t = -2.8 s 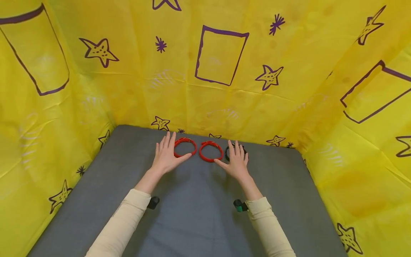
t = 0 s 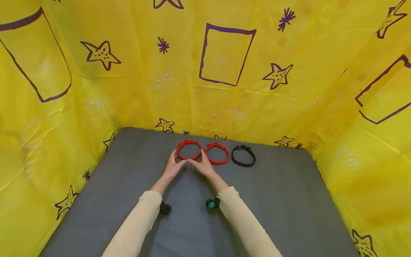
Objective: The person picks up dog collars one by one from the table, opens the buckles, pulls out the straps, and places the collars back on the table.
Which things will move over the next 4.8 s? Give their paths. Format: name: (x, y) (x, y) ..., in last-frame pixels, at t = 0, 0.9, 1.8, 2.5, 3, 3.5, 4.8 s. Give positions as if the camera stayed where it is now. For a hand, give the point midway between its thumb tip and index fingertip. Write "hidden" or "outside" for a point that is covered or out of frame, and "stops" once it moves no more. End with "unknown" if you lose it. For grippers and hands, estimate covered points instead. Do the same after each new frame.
red dog collar: (189, 151) (188, 158) (194, 172) (204, 176) (211, 178) (214, 180) (215, 189)
left hand: (177, 155) (174, 159) (179, 174) (189, 179) (197, 184) (201, 188) (202, 195)
right hand: (193, 154) (196, 158) (203, 171) (212, 178) (219, 182) (221, 187) (222, 195)

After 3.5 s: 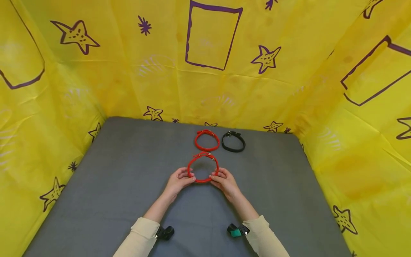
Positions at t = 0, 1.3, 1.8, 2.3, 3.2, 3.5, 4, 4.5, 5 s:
red dog collar: (203, 168) (204, 176) (204, 175) (205, 171) (202, 168) stops
left hand: (191, 176) (191, 183) (190, 179) (189, 171) stops

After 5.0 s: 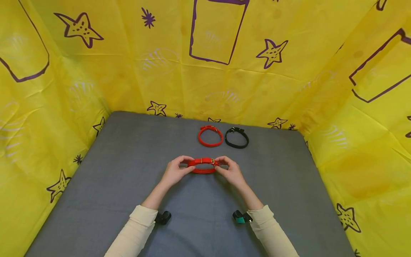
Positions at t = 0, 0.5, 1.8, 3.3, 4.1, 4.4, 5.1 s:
left hand: (191, 165) (194, 164) (196, 165) stops
right hand: (212, 165) (212, 166) (208, 165) stops

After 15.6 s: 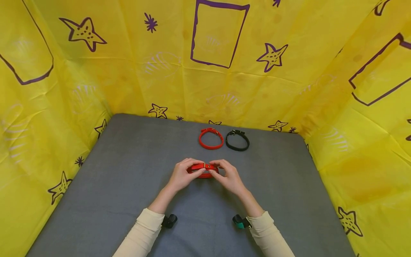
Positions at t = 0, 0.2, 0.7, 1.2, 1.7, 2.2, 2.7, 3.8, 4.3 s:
red dog collar: (204, 171) (204, 171) (205, 170) (205, 171) (205, 171) (205, 170) (205, 171) (210, 160) (211, 157)
left hand: (202, 169) (202, 169) (202, 168) (203, 169) (202, 169) (202, 169) (199, 166) (173, 146) (171, 146)
right hand: (207, 169) (205, 169) (207, 169) (207, 168) (206, 169) (206, 168) (211, 166) (243, 151) (245, 153)

